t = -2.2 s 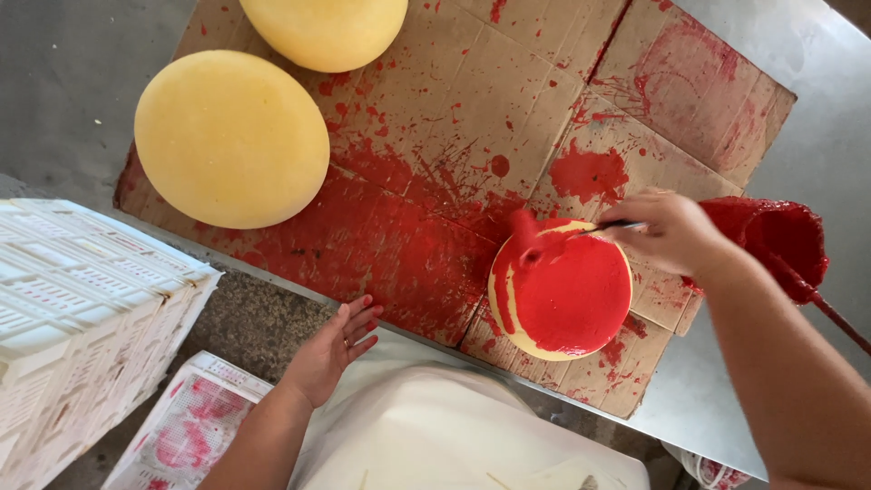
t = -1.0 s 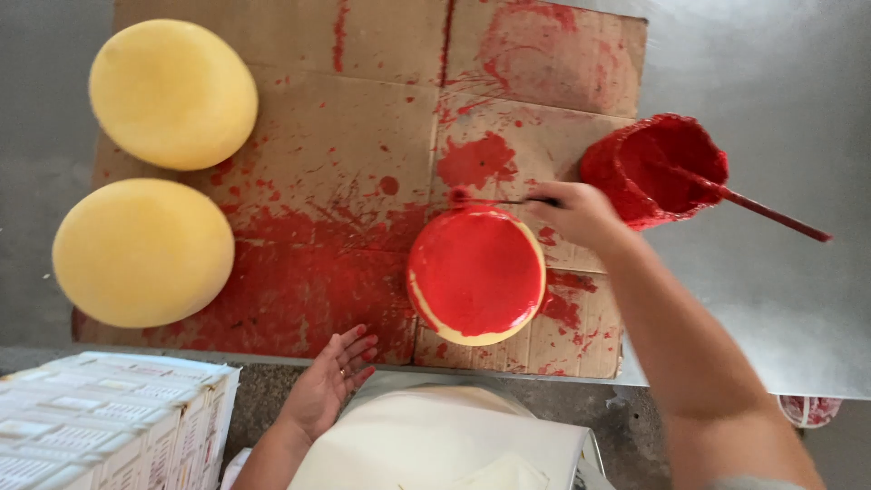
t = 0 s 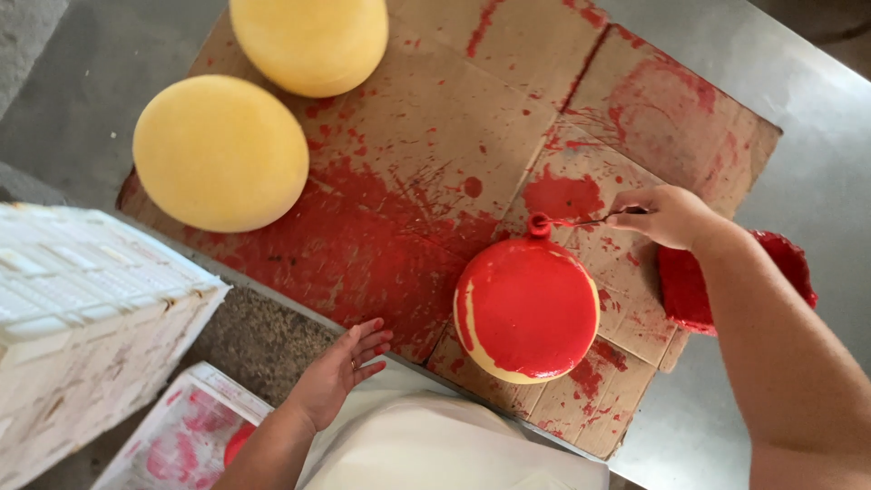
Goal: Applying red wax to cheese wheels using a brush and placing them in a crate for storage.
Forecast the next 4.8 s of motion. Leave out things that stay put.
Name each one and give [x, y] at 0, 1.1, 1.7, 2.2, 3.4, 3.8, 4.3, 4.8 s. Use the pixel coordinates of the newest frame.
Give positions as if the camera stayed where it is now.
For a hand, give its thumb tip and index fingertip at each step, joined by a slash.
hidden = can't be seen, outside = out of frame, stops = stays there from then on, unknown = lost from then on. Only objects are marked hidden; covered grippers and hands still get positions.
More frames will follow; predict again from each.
small red paint roller with black handle: [569, 223] [570, 258] [613, 291] [605, 301] [606, 326] [603, 334] [569, 372] [518, 398]
left hand: [354, 328]/[381, 322] [323, 318]/[355, 313] [381, 300]/[404, 304] [422, 307]/[434, 311] [463, 314]/[455, 324] [459, 317]/[453, 329] [438, 317]/[430, 327] [361, 311]/[372, 330]
right hand: [602, 221]/[609, 218] [620, 263]/[619, 256] [644, 326]/[640, 320] [635, 346]/[635, 347] [625, 370]/[605, 359] [617, 374]/[597, 369] [570, 419]/[557, 429] [508, 444]/[496, 434]

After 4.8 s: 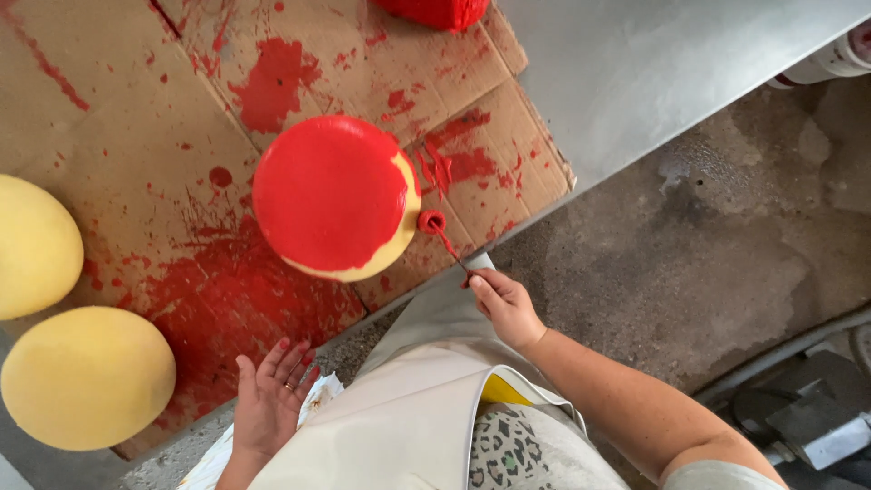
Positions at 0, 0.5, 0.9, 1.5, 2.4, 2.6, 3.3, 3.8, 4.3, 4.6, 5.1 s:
small red paint roller with black handle: [446, 242] [439, 231] [393, 180] [432, 191] [349, 265] [357, 263] [318, 241] [373, 242] outside outside outside
left hand: [237, 354]/[287, 343] [255, 413]/[293, 394] [280, 406]/[308, 385] [279, 402]/[307, 380] [269, 423]/[294, 400] [272, 429]/[296, 408] [273, 418]/[295, 397] [289, 390]/[312, 369] [310, 362]/[333, 343] [322, 361]/[343, 345] [331, 370]/[351, 348]
right hand: [476, 279]/[466, 282] [462, 279]/[467, 281] [425, 212]/[428, 223] [466, 230]/[457, 244] [396, 299]/[399, 317] [403, 293]/[411, 316] [370, 268]/[384, 291] [431, 256]/[441, 277] outside outside outside

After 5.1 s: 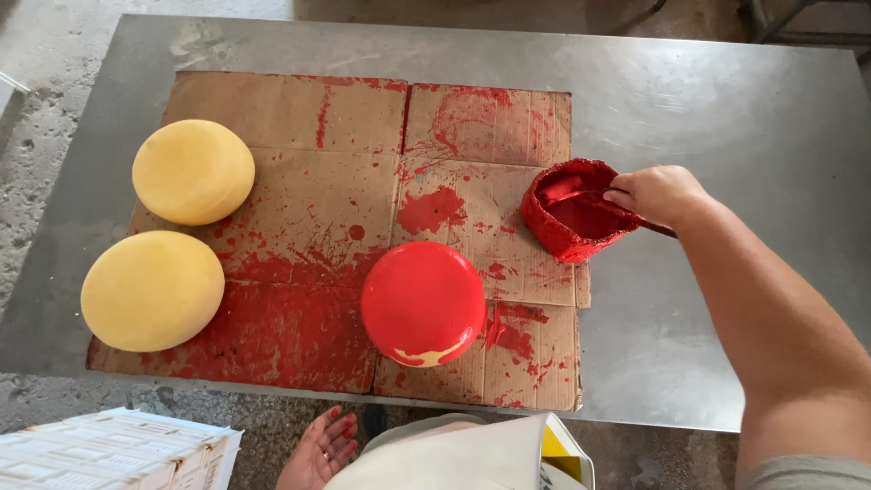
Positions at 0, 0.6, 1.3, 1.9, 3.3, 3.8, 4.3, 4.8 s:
small red paint roller with black handle: [582, 191] [631, 190] [601, 200] [499, 325] [387, 385] [387, 363] [406, 351] [422, 340]
left hand: [317, 416]/[338, 411] [331, 409]/[350, 403] [323, 435]/[342, 427] [277, 471]/[300, 458] outside outside outside/[249, 482] [260, 472]/[285, 464]
right hand: [607, 193]/[616, 198] [659, 222]/[649, 234] [621, 239]/[618, 229] [542, 363]/[541, 347] [398, 427]/[411, 412] [405, 411]/[417, 395] [429, 396]/[436, 380] [452, 378]/[455, 363]

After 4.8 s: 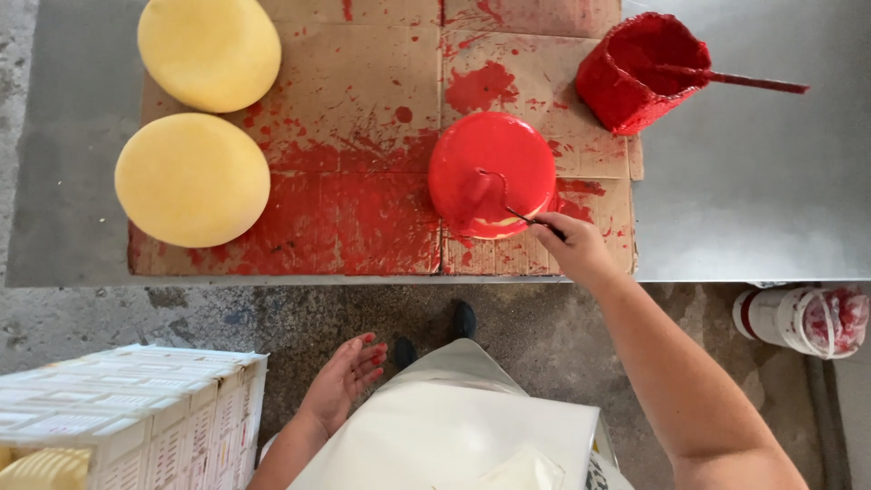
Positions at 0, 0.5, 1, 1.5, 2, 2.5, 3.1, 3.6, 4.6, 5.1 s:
small red paint roller with black handle: [502, 203] [503, 204] [499, 229] [555, 236] [548, 242] [519, 260] [545, 228] [548, 239] [555, 215] [584, 195]
left hand: [355, 340]/[372, 335] [371, 336]/[386, 332] [363, 345]/[379, 340] [358, 348]/[375, 341] [368, 339]/[383, 333] [368, 336]/[381, 332] [409, 322]/[415, 320] [437, 320]/[441, 319] [433, 319]/[443, 314] [430, 322]/[440, 317]
right hand: [541, 233]/[536, 223] [547, 221]/[540, 216] [541, 248]/[537, 242] [576, 255]/[577, 269] [569, 255]/[576, 272] [537, 277]/[540, 290] [566, 254]/[569, 276] [569, 256]/[575, 276] [582, 209]/[593, 235] [606, 189]/[625, 207]

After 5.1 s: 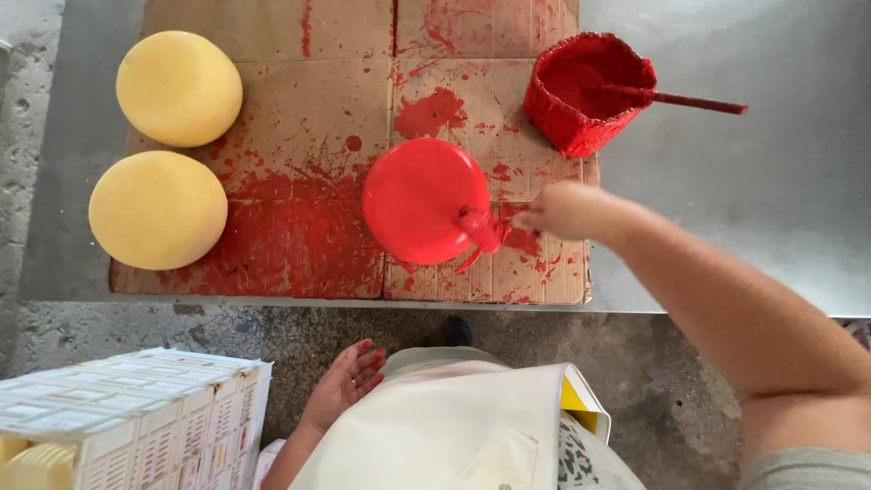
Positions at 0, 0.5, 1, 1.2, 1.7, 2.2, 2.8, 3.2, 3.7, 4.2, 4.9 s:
small red paint roller with black handle: [490, 226] [511, 201] [470, 247] [416, 270] [426, 269] [421, 257] [401, 261] [383, 238] [387, 231] [359, 247] [368, 207]
left hand: [352, 347]/[370, 342] [350, 346]/[369, 340] [360, 339]/[377, 331] [351, 342]/[369, 333] [296, 357]/[317, 347] [235, 379]/[262, 370] [200, 374]/[229, 365] [209, 364]/[238, 356] [215, 366]/[243, 358] [220, 377]/[246, 364] [256, 380]/[278, 365]
right hand: [508, 220]/[537, 238] [532, 195]/[559, 218] [493, 247]/[512, 256] [446, 283]/[463, 278] [451, 289]/[462, 284] [435, 285]/[442, 289] [406, 293]/[418, 299] [390, 273]/[403, 280] [411, 263]/[412, 251] [349, 214]/[359, 215] [353, 174]/[367, 171]

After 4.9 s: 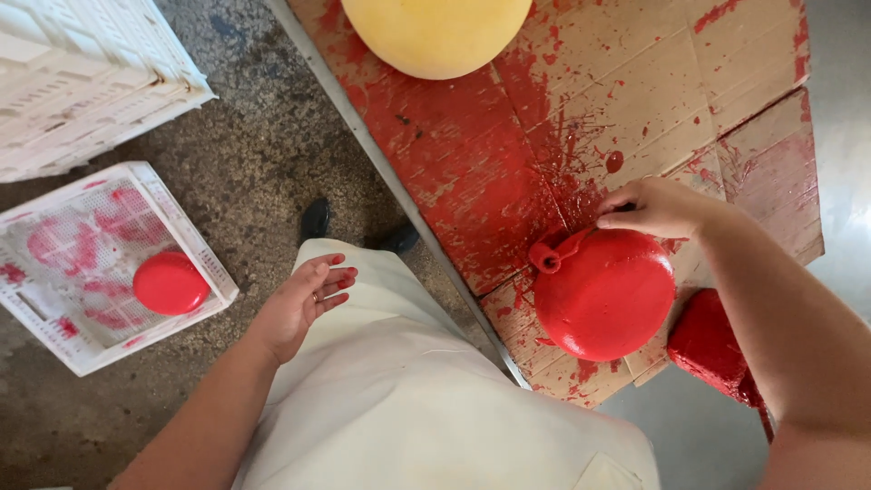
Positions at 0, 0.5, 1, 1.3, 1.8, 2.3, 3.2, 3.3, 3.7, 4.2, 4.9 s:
small red paint roller with black handle: [566, 245] [631, 213] [676, 277] [630, 342] [562, 368] [509, 331] [615, 275] [651, 266] [593, 289] [587, 412] [541, 369]
left hand: [322, 265]/[342, 259] [354, 258]/[371, 255] [402, 245]/[413, 241] [447, 240]/[453, 239] [503, 242]/[496, 247] [411, 207]/[415, 209] [358, 177]/[373, 190] [370, 178]/[384, 190] [385, 192]/[397, 204] [428, 230]/[430, 230] [490, 326]/[472, 315]
right hand: [604, 221]/[604, 222] [675, 219]/[665, 219] [685, 306]/[673, 309] [625, 367]/[611, 366] [549, 394]/[541, 383] [496, 361]/[488, 353] [577, 314]/[573, 310] [610, 302]/[605, 297] [551, 331]/[555, 324] [548, 431]/[544, 422] [522, 400]/[521, 390]

